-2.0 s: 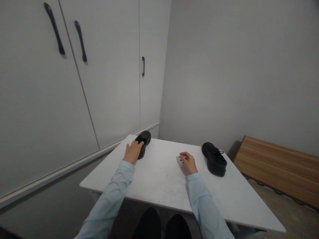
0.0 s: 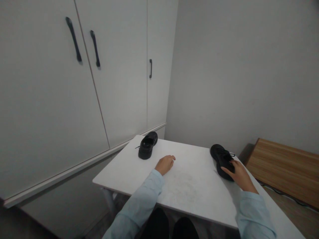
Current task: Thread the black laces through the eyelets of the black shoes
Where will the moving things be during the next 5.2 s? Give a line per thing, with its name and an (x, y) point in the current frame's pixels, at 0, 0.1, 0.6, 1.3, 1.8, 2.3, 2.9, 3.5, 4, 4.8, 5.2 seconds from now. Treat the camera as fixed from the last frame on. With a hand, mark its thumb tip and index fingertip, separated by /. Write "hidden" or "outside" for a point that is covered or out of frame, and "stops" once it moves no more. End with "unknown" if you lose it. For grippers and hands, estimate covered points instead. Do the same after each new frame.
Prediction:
black lace-up shoe: (222, 161) (223, 162) (218, 160) (192, 161) (184, 166) (184, 169) stops
black shoelace: (229, 154) (230, 154) (226, 152) (196, 152) (186, 158) (185, 157) (186, 157) (186, 157) (187, 156) (192, 160) (188, 159)
left hand: (172, 161)/(175, 160) (173, 161)/(176, 161) (172, 161)/(175, 160) (173, 160)/(176, 160) (176, 160)/(177, 160) (177, 157)/(178, 156) (182, 163)/(184, 154) (183, 163)/(185, 154) (183, 163)/(184, 155) (182, 163)/(184, 156) (180, 159)/(182, 159)
right hand: (224, 165)/(227, 162) (224, 166)/(227, 163) (217, 158)/(219, 158) (190, 171)/(191, 171) (181, 177)/(181, 179) (181, 179)/(182, 176) (190, 160)/(189, 154) (188, 159)/(187, 160) (192, 157)/(191, 158) (207, 153)/(207, 155) (197, 156)/(199, 152)

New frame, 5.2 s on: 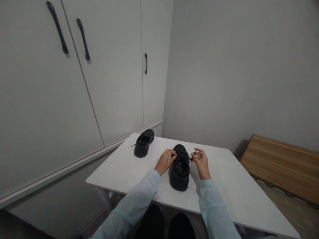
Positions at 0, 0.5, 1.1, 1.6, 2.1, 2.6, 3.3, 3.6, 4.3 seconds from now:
left hand: (176, 156)/(177, 156) (165, 150)/(165, 151) (174, 153)/(174, 152) (182, 159)/(181, 156) (180, 159)/(181, 157) (180, 159)/(181, 157) (180, 158)/(181, 156) (180, 157)/(181, 155) (179, 156)/(178, 153)
right hand: (192, 153)/(194, 149) (188, 155)/(191, 145) (187, 154)/(183, 154) (184, 158)/(183, 155) (184, 160)/(183, 156) (183, 158)/(182, 157) (185, 155)/(185, 156) (186, 155)/(185, 154) (190, 153)/(189, 153)

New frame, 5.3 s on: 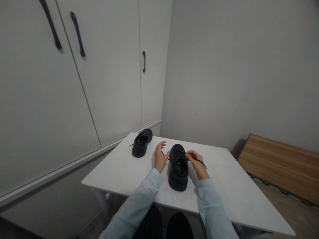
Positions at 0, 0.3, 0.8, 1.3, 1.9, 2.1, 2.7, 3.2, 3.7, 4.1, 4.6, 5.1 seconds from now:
black shoelace: (184, 156) (185, 157) (186, 156) (185, 156) (185, 156) (185, 152) (186, 148) (183, 153) (179, 155) stops
left hand: (169, 152)/(166, 142) (174, 153)/(174, 145) (179, 157)/(181, 153) (179, 157)/(181, 154) (179, 158)/(181, 154) (178, 158)/(181, 154) (178, 158)/(180, 154) (176, 154)/(179, 152) (178, 156)/(177, 155) (178, 154)/(177, 155) (177, 153)/(177, 154) (177, 153)/(174, 152)
right hand: (186, 154)/(187, 154) (184, 156)/(184, 156) (184, 155)/(184, 156) (184, 154)/(184, 156) (185, 159)/(186, 149) (192, 157)/(188, 148) (195, 151)/(194, 146) (188, 153)/(186, 151) (182, 160)/(181, 151) stops

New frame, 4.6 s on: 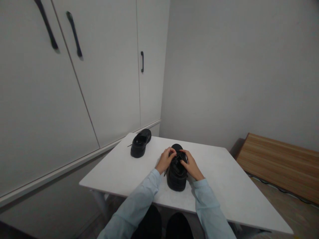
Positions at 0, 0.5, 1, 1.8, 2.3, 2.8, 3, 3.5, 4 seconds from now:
black shoelace: (176, 155) (175, 154) (175, 154) (172, 151) (171, 149) (175, 155) (177, 154) (182, 155) (183, 156)
left hand: (176, 153)/(176, 154) (176, 153)/(173, 152) (175, 155)/(173, 152) (166, 149)/(166, 147) (164, 146)/(162, 145) (165, 146)/(169, 148) (170, 150)/(173, 150) (176, 159)/(178, 151) (176, 160)/(178, 152)
right hand: (182, 161)/(180, 151) (182, 161)/(180, 151) (182, 161)/(180, 151) (182, 160)/(181, 151) (182, 161)/(182, 153) (182, 158)/(183, 154) (183, 156)/(182, 154) (185, 155)/(183, 154) (183, 154)/(183, 155)

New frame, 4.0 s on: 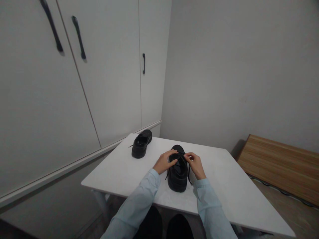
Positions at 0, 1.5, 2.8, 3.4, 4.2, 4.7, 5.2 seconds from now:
right hand: (184, 155)/(184, 156) (185, 152)/(186, 150) (185, 157)/(186, 155) (189, 154)/(188, 155) (194, 149)/(193, 153) (188, 152)/(189, 148) (180, 159)/(181, 151)

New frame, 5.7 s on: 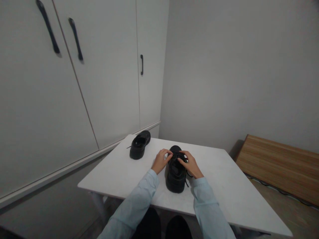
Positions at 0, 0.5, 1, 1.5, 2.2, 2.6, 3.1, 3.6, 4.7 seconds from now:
left hand: (172, 155)/(173, 155) (172, 155)/(171, 155) (171, 153)/(171, 155) (170, 153)/(167, 151) (170, 153)/(170, 154) stops

